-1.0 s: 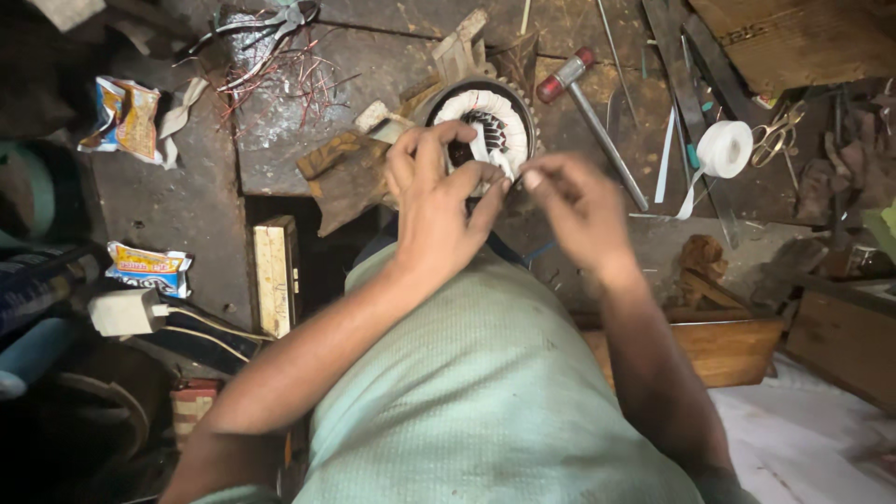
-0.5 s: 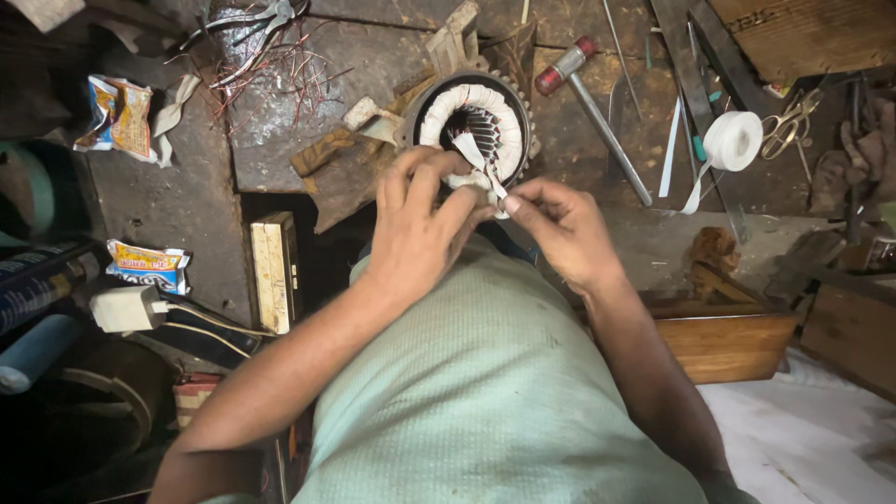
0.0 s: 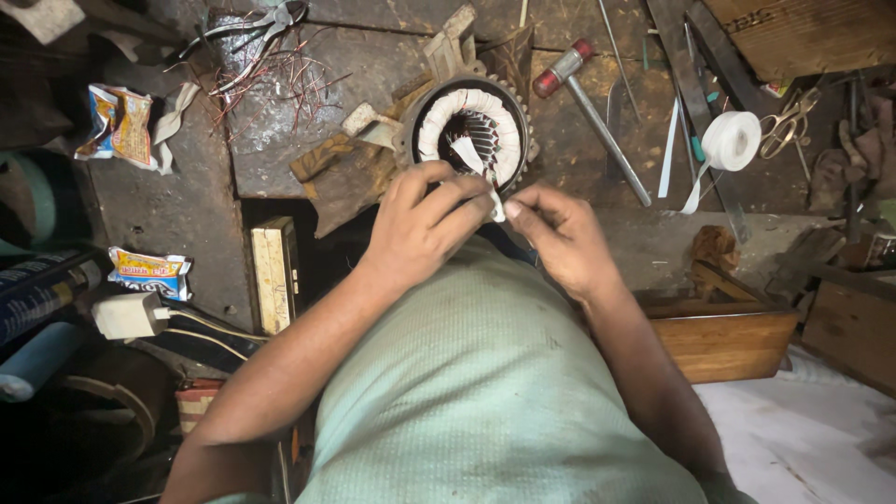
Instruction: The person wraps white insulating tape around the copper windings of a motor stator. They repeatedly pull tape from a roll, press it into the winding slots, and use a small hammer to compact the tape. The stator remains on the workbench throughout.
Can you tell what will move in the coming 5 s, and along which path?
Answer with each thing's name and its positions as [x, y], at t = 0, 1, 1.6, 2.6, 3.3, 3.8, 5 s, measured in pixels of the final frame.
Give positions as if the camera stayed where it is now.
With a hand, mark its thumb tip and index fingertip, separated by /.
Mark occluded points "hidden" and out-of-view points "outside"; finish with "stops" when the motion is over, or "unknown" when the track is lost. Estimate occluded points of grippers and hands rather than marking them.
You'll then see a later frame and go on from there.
white insulating tape strip: [489, 183] [489, 182] [481, 179] [494, 197] [490, 168] [452, 170] [506, 265]
left hand: [479, 220]/[486, 201] [477, 212]/[483, 192] [469, 174]/[476, 148] [485, 204]/[485, 185] [493, 185]/[481, 153] [429, 151]/[427, 131] [510, 104]/[492, 103]
right hand: [512, 208]/[507, 211] [506, 204]/[502, 183] [501, 156]/[502, 141] [509, 158]/[510, 142] [514, 163]/[496, 159] [478, 224]/[473, 223] [521, 395]/[497, 402]

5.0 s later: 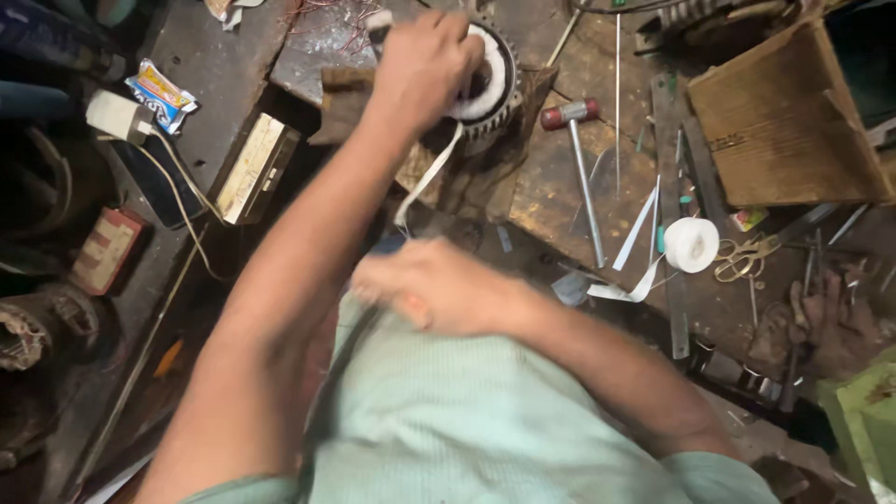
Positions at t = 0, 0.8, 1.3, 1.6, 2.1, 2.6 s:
white insulating tape strip: [433, 171] [489, 159] [485, 162] [477, 154] [452, 129] [456, 122]
left hand: [494, 52]/[481, 44] [482, 154]/[495, 177] [486, 202]/[482, 173] [497, 180]/[507, 172] [513, 157]/[537, 150] [464, 176]/[459, 182]
right hand: [390, 304]/[365, 296] [579, 70]/[561, 104] [566, 144]/[550, 173] [611, 63]/[584, 80] [563, 98]/[569, 86] [482, 128]/[479, 116]

